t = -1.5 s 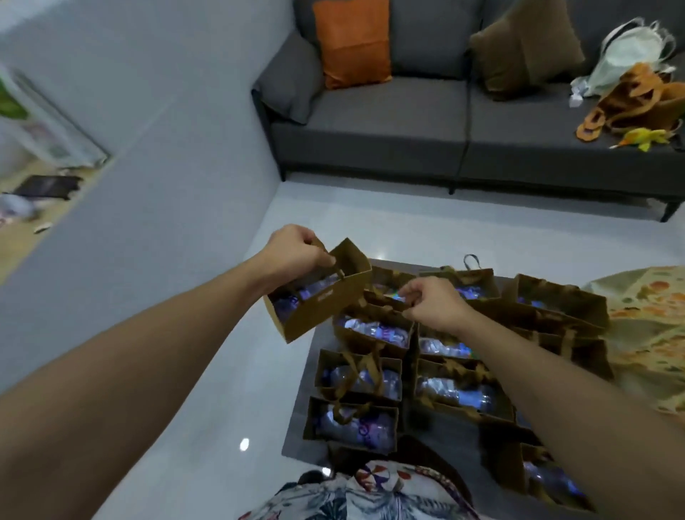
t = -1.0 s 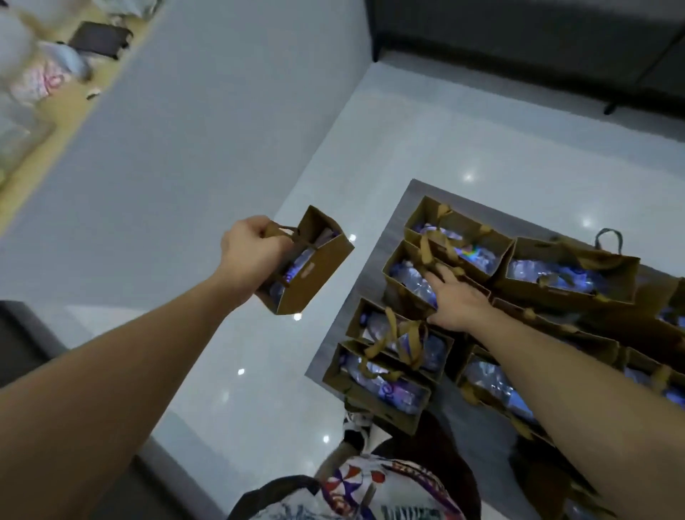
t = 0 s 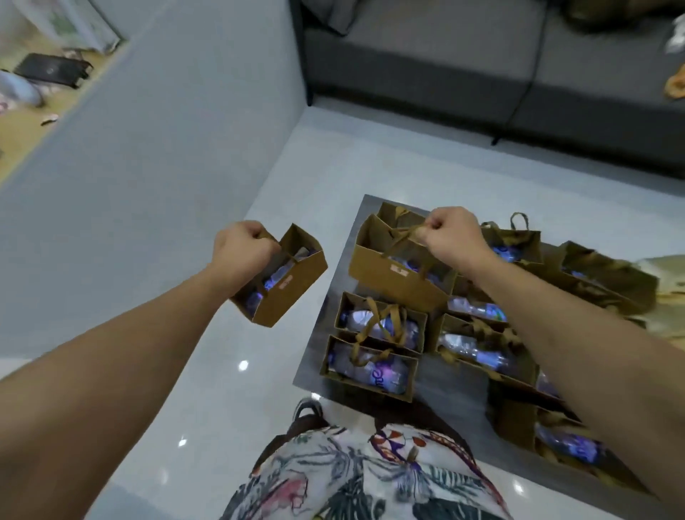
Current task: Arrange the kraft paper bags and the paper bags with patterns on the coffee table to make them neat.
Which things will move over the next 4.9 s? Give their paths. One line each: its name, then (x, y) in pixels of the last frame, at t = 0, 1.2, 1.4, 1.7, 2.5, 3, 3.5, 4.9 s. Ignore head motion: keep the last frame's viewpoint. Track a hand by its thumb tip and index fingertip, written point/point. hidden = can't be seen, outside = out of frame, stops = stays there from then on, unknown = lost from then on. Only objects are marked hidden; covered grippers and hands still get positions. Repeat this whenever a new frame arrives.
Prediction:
kraft paper bag with water bottle: (280, 277) (396, 284) (398, 290) (402, 290) stops
kraft paper bag with water bottle: (402, 268) (534, 343) (538, 343) (544, 358) (493, 465) (470, 436) (470, 421) (479, 427)
left hand: (272, 247)/(271, 250) (411, 265)/(411, 265) (408, 276)/(412, 268) (437, 280)/(444, 249) (414, 345)/(427, 316) (358, 400)/(361, 388) (346, 400)/(349, 380) (429, 382)/(430, 380)
right hand: (419, 232)/(423, 241) (566, 315)/(573, 326) (565, 323)/(572, 335) (579, 333)/(586, 344) (530, 458)/(529, 460) (493, 446)/(496, 449) (494, 428)/(499, 422) (498, 478)/(517, 463)

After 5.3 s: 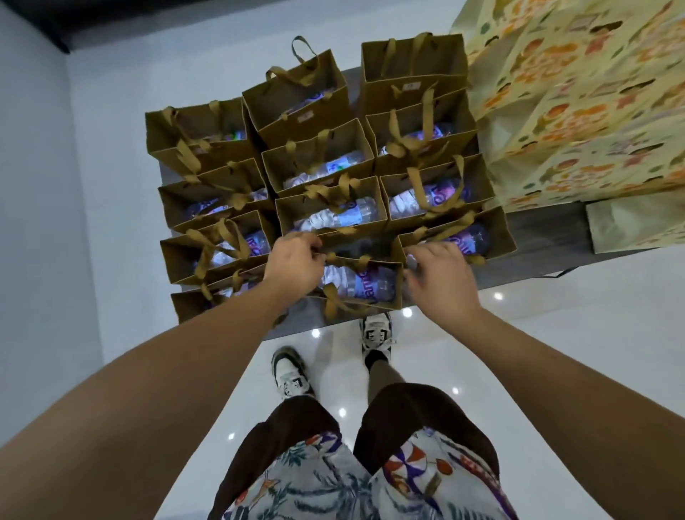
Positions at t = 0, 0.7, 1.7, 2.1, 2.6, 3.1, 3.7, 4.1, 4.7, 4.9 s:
kraft paper bag with water bottle: (332, 211) (329, 210) (328, 211) (326, 208) (327, 209) (328, 173) (113, 166) outside outside (29, 382)
kraft paper bag with water bottle: (214, 297) (214, 297) (214, 297) (214, 297) (214, 297) (214, 297) (214, 297) (214, 297) (228, 303) (228, 301)
left hand: (321, 249)/(319, 240) (293, 254)/(293, 249) (323, 249)/(330, 243) (320, 236)/(329, 233) (320, 235)/(324, 228) (302, 166)/(299, 131) outside outside outside outside
right hand: (408, 271)/(408, 250) (345, 229)/(331, 217) (351, 192)/(359, 197) (364, 168)/(357, 164) (342, 189)/(340, 195) (310, 96)/(301, 116) outside (120, 253)/(127, 232) (243, 353)/(214, 303) (232, 341)/(230, 325)

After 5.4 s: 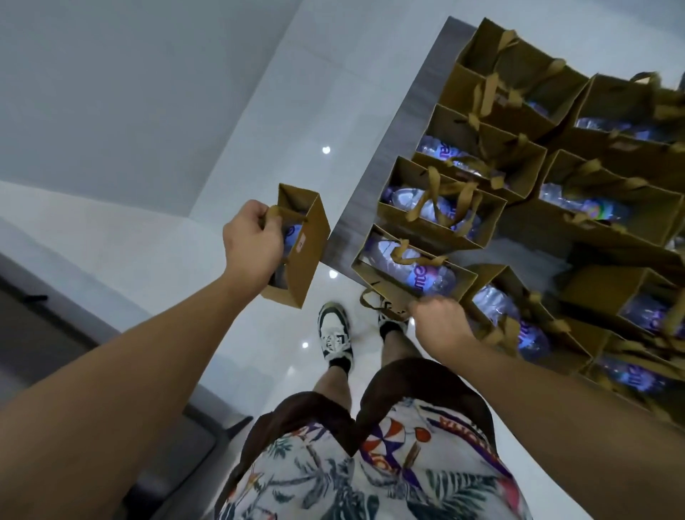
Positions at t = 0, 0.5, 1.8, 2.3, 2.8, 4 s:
kraft paper bag with water bottle: (296, 246) (301, 231) (342, 224) (397, 233) (386, 248) hidden
kraft paper bag with water bottle: (413, 273) (411, 267) (565, 336) (647, 323) (641, 347) (571, 480)
left hand: (268, 209)/(275, 220) (276, 200)/(280, 211) (363, 205)/(364, 228) (480, 216)/(446, 251) (453, 272)/(432, 299) (621, 513)/(668, 492)
right hand: (420, 314)/(415, 308) (402, 286)/(408, 253) outside outside outside outside/(668, 514)

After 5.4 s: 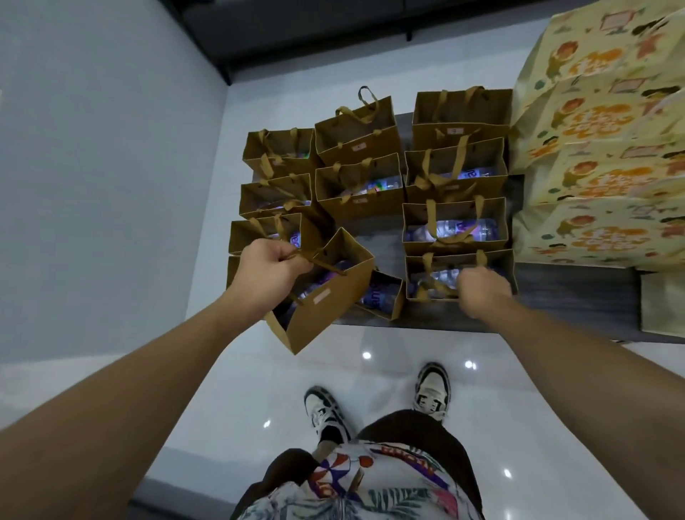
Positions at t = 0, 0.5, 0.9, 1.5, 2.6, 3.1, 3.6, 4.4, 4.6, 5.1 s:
kraft paper bag with water bottle: (321, 292) (281, 302) (211, 299) (158, 276) (212, 273) (386, 287) (515, 297) (459, 292) (455, 290) (457, 299)
kraft paper bag with water bottle: (455, 278) (456, 291) (403, 276) (347, 217) (363, 240) (356, 236) (350, 231) stops
left hand: (308, 256)/(311, 271) (279, 251)/(281, 268) (187, 226)/(197, 247) (121, 213)/(130, 240) (196, 211)/(193, 243) (405, 229)/(386, 260) (502, 285)/(490, 298) (411, 298)/(408, 286) (414, 294)/(412, 281) (405, 219)/(403, 212)
right hand: (466, 295)/(463, 290) (443, 238)/(456, 265) (356, 185)/(377, 228) (291, 183)/(308, 199) (325, 214)/(336, 215) (467, 242)/(491, 233) (569, 297)/(573, 312) (502, 288)/(503, 277) (505, 283)/(504, 268) (490, 229)/(495, 217)

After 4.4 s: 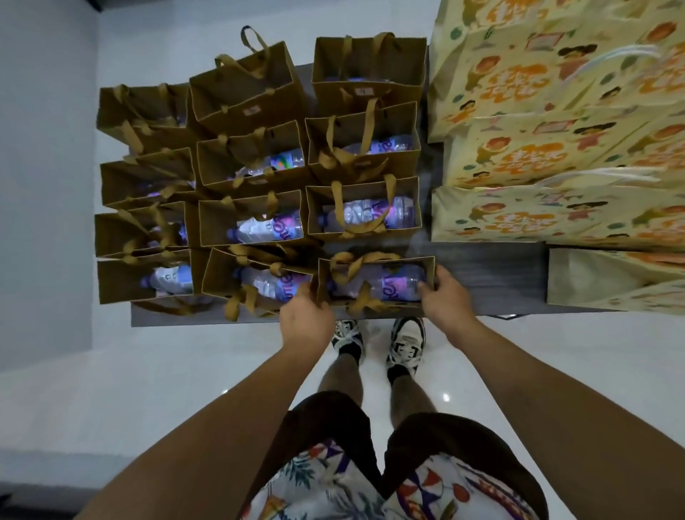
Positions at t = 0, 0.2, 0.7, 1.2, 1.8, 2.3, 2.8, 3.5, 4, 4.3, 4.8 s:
left hand: (319, 302)/(318, 286) (324, 296)/(323, 279) (304, 210)/(305, 198) (323, 203)/(325, 207) (324, 127)/(325, 127) (328, 77)/(302, 55) (306, 82)/(299, 60) (191, 105)/(193, 99) (189, 130)/(188, 133) (192, 147)/(196, 152) (199, 216)/(201, 223)
right hand: (418, 279)/(420, 265) (422, 273)/(422, 254) (404, 213)/(411, 198) (421, 215)/(420, 206) (418, 142)/(417, 135) (408, 80)/(414, 69) (403, 54)/(423, 35) (295, 91)/(298, 101) (280, 121)/(288, 127) (299, 146)/(304, 153) (298, 216)/(301, 213)

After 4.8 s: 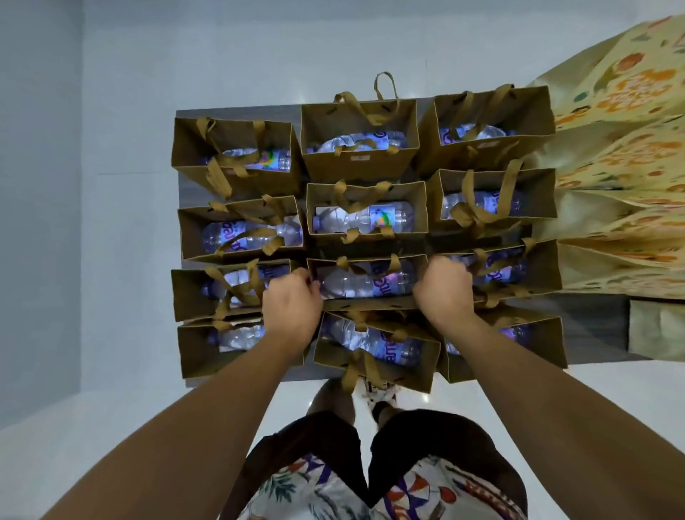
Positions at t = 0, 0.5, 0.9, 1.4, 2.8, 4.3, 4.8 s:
left hand: (314, 276)/(310, 282) (331, 331)/(325, 340) (311, 355)/(307, 361) (301, 340)/(302, 349) (174, 293)/(185, 291) (160, 163)/(168, 170) (163, 171)/(174, 178)
right hand: (424, 278)/(425, 273) (442, 349)/(444, 355) (440, 339)/(440, 343) (437, 339)/(438, 349) (286, 301)/(296, 301) (292, 143)/(288, 139) (282, 135)/(274, 115)

